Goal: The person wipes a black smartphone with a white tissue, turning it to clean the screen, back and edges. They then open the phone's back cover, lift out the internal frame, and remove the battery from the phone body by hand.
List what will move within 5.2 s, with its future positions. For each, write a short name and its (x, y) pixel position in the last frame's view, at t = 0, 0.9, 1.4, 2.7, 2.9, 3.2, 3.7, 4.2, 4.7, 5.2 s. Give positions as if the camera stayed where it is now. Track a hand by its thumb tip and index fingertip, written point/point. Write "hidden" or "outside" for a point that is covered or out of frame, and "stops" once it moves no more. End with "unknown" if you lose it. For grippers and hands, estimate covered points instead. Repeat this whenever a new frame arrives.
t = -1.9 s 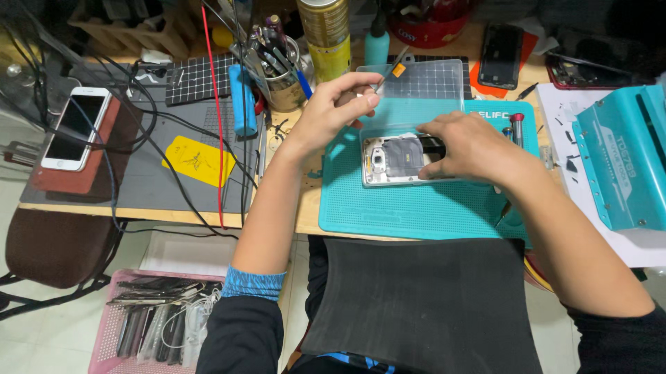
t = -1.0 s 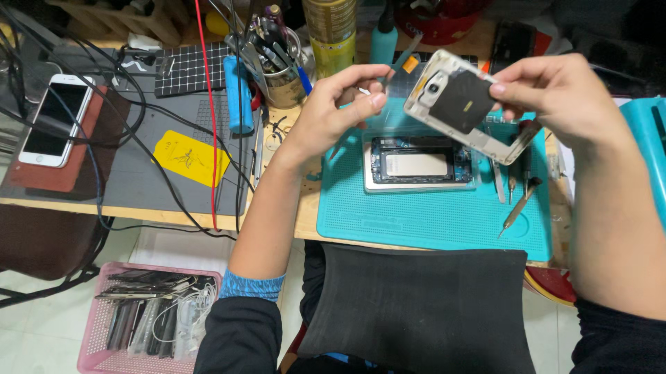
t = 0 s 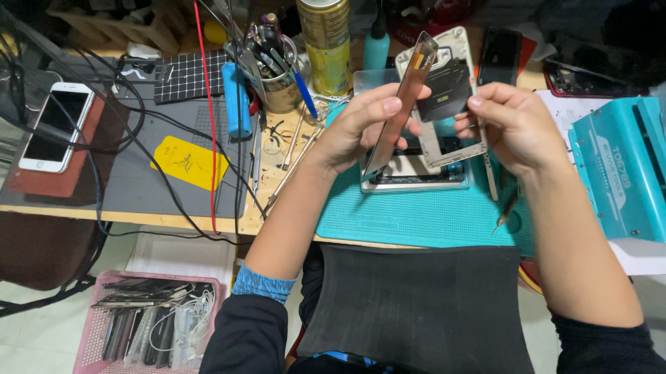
phone display panel with copper backing: (399, 106) (350, 100) (350, 92) (331, 86) (332, 84) (341, 83) (346, 92) (344, 93) (333, 88) (331, 91)
gold phone housing frame with black pad: (444, 99) (369, 74) (372, 76) (365, 63) (364, 65) (369, 70) (374, 80) (372, 81) (372, 74) (373, 74)
black internal frame with blue circuit board: (416, 164) (410, 165) (409, 169) (416, 147) (410, 153) (403, 165) (403, 172) (399, 172) (405, 165) (403, 176)
gold back cover with black inner side: (410, 168) (410, 168) (403, 177) (413, 151) (408, 158) (400, 175) (400, 175) (400, 175) (403, 171) (401, 184)
clear plastic hinged box: (413, 135) (413, 135) (407, 138) (413, 142) (404, 146) stops
left hand: (396, 103)/(424, 91) (355, 99)/(366, 74) (351, 93)/(369, 72) (328, 79)/(355, 56) (330, 81)/(357, 59) (338, 83)/(362, 64) (347, 89)/(369, 72) (345, 90)/(367, 75) (328, 83)/(359, 64) (326, 82)/(358, 64)
right hand: (474, 99)/(468, 102) (426, 158)/(434, 140) (419, 180)/(424, 141) (426, 142)/(430, 126) (416, 152)/(420, 139) (408, 165)/(410, 149) (411, 166)/(408, 143) (416, 164)/(408, 142) (422, 154)/(407, 134) (419, 163)/(402, 144)

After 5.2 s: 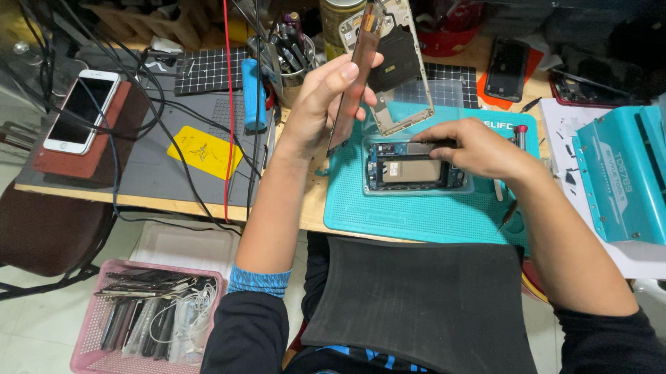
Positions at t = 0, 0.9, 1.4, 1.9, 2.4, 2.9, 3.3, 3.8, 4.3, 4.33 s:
phone display panel with copper backing: (354, 79) (353, 83) (354, 85) (345, 80) (323, 80) (308, 79) (285, 77) (283, 79) (271, 83) (270, 83)
gold phone housing frame with black pad: (393, 64) (395, 73) (407, 82) (399, 77) (375, 71) (353, 73) (339, 62) (341, 65) (314, 62) (313, 63)
black internal frame with blue circuit board: (415, 166) (414, 168) (415, 169) (413, 169) (415, 169) (418, 157) (427, 145) (433, 138) (440, 119) (442, 119)
left hand: (352, 68)/(379, 57) (348, 71)/(376, 66) (336, 69)/(374, 62) (325, 66)/(364, 59) (301, 62)/(344, 54) (280, 61)/(329, 52) (255, 59)/(302, 42) (253, 62)/(300, 45) (246, 68)/(287, 49) (246, 69)/(287, 50)
right hand: (430, 156)/(414, 138) (427, 164)/(419, 142) (429, 164)/(422, 142) (426, 164)/(423, 141) (426, 160)/(418, 146) (431, 144)/(424, 129) (444, 134)/(438, 119) (433, 162)/(428, 120) (464, 105)/(423, 133) (466, 102)/(423, 134)

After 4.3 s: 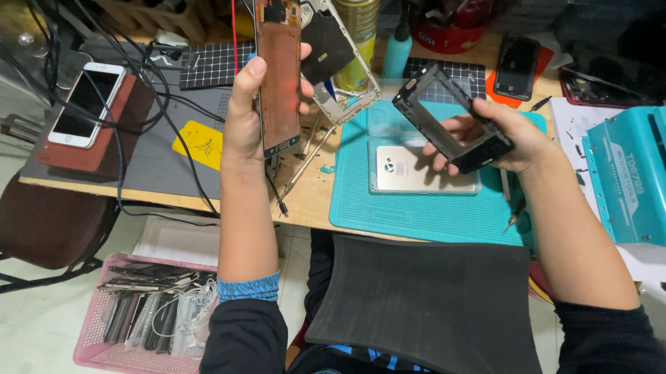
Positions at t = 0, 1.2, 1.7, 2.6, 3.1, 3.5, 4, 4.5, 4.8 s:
phone display panel with copper backing: (279, 78) (412, 91) (443, 89) (411, 75) (412, 108) (418, 108) (401, 110) stops
gold phone housing frame with black pad: (331, 56) (400, 93) (435, 104) (454, 126) stops
black internal frame with blue circuit board: (452, 117) (492, 95) (523, 91) (490, 93) (487, 84) (458, 104) (450, 109) (457, 110) (463, 97)
left hand: (255, 63)/(296, 45) (412, 105)/(391, 95) (452, 97)/(432, 100) (410, 115)/(412, 55) (410, 144)/(403, 73) (420, 133)/(418, 71) (413, 173)/(405, 150) (405, 181)/(402, 148) (407, 149)/(402, 144)
right hand: (477, 99)/(432, 132) (524, 78)/(466, 98) (553, 81)/(489, 91) (498, 117)/(461, 100) (496, 102)/(473, 96) (461, 130)/(466, 129) (443, 147)/(451, 124) (451, 149)/(465, 96) (459, 136)/(476, 73)

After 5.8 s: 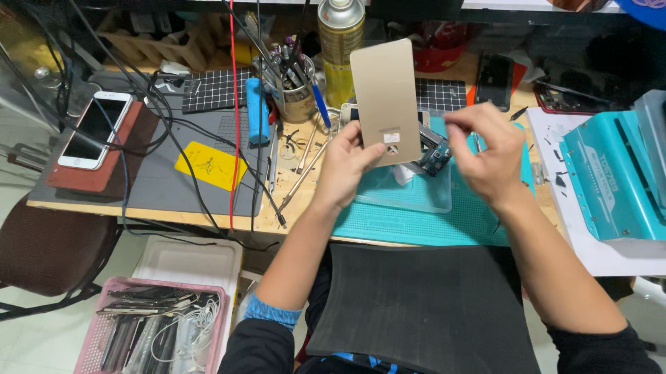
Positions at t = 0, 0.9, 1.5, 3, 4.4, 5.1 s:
gold back cover with black inner side: (386, 103) (387, 98) (390, 104) (402, 99) (390, 101) (517, 102)
left hand: (383, 144)/(382, 125) (398, 148)/(401, 135) (401, 150)/(403, 145) (400, 144)/(395, 154) (392, 139)/(394, 124) (498, 131)/(503, 117)
right hand: (443, 136)/(439, 122) (413, 142)/(414, 131) (416, 141)/(416, 137) (414, 150)/(421, 146) (482, 99)/(485, 97) (555, 118)/(551, 110)

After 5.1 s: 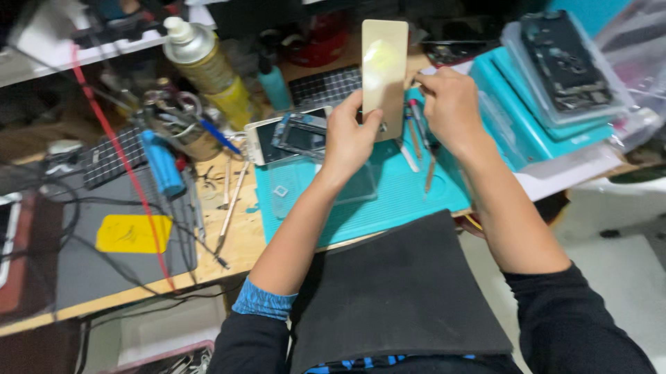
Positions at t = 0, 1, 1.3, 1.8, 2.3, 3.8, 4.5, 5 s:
black internal frame with blue circuit board: (304, 135) (304, 135) (304, 135) (304, 135) (304, 135) (305, 107) (333, 118) (321, 110)
gold back cover with black inner side: (383, 80) (355, 141) (271, 165) (260, 183) (258, 189) (232, 198) (287, 195) (282, 200)
left hand: (378, 112)/(379, 97) (320, 133)/(337, 113) (284, 145)/(280, 120) (294, 158)/(291, 135) (286, 156)/(284, 133) (246, 161)/(238, 141) (313, 171)/(310, 159) (307, 167)/(305, 159)
right hand: (423, 83)/(417, 76) (371, 127)/(365, 127) (313, 150)/(314, 134) (294, 146)/(303, 126) (299, 143)/(308, 136) (334, 143)/(340, 90) (352, 114)/(343, 104) (362, 84)/(329, 111)

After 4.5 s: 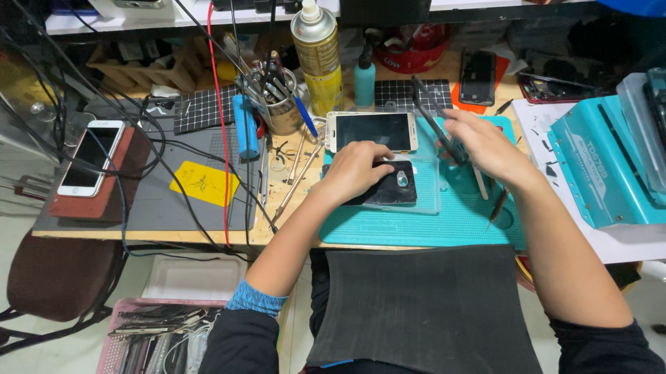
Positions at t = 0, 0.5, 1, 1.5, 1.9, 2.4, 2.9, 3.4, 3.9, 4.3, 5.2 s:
black internal frame with blue circuit board: (437, 123) (437, 111) (413, 131) (399, 110) (397, 124) (386, 143) (393, 137) (391, 149) (380, 152) (357, 146) (398, 149)
gold back cover with black inner side: (379, 183) (379, 185) (366, 190) stops
left hand: (391, 169)/(390, 157) (389, 164)/(387, 156) (346, 133)/(355, 122) (336, 130)/(343, 117) (324, 121)/(363, 130) (348, 122)/(412, 141) (400, 178)/(375, 108) (376, 139)/(378, 123) (369, 139)/(373, 127) (343, 131)/(344, 120) (375, 140)/(376, 133)
right hand: (449, 124)/(438, 113) (475, 97)/(429, 116) (470, 94)/(417, 133) (438, 121)/(427, 107) (441, 119)/(431, 99) (425, 120)/(418, 93) (432, 111)/(419, 107) (425, 119)/(422, 107) (411, 110)/(409, 111) (417, 126)/(419, 128) (416, 113)/(410, 108)

